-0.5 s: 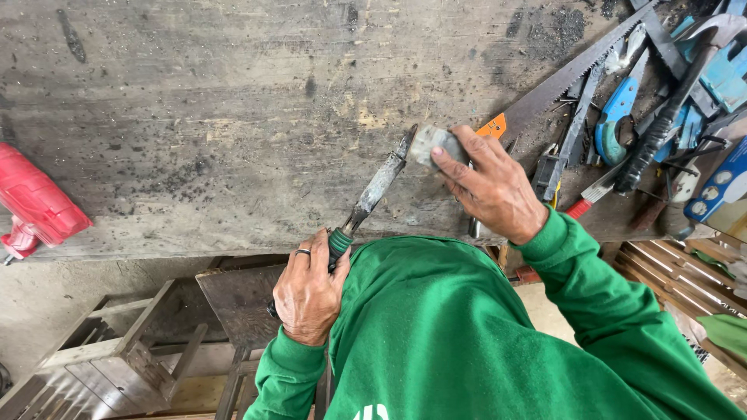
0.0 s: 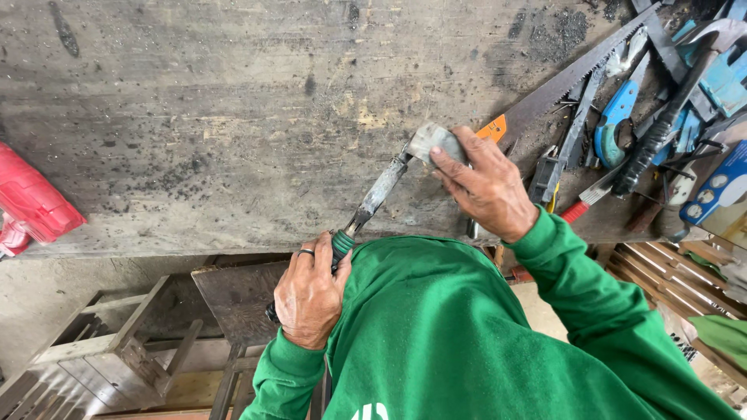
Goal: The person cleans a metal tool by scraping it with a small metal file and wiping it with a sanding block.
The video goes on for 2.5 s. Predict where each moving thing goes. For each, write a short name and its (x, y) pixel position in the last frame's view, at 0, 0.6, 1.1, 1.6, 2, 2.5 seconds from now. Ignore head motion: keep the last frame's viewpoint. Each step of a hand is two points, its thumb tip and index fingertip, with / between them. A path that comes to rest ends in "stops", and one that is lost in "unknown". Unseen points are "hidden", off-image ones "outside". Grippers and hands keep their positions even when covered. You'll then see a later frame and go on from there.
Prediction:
gray sanding block: (438, 146) (431, 139) (433, 128) (430, 126) (432, 127) (488, 101)
left hand: (349, 253)/(325, 231) (347, 254)/(324, 230) (349, 251)/(327, 228) (350, 250)/(328, 230) (353, 253)/(329, 231) (355, 270)/(337, 248)
right hand: (439, 174)/(433, 146) (432, 167)/(426, 141) (432, 158)/(426, 131) (431, 163)/(423, 135) (429, 165)/(423, 138) (479, 123)/(488, 98)

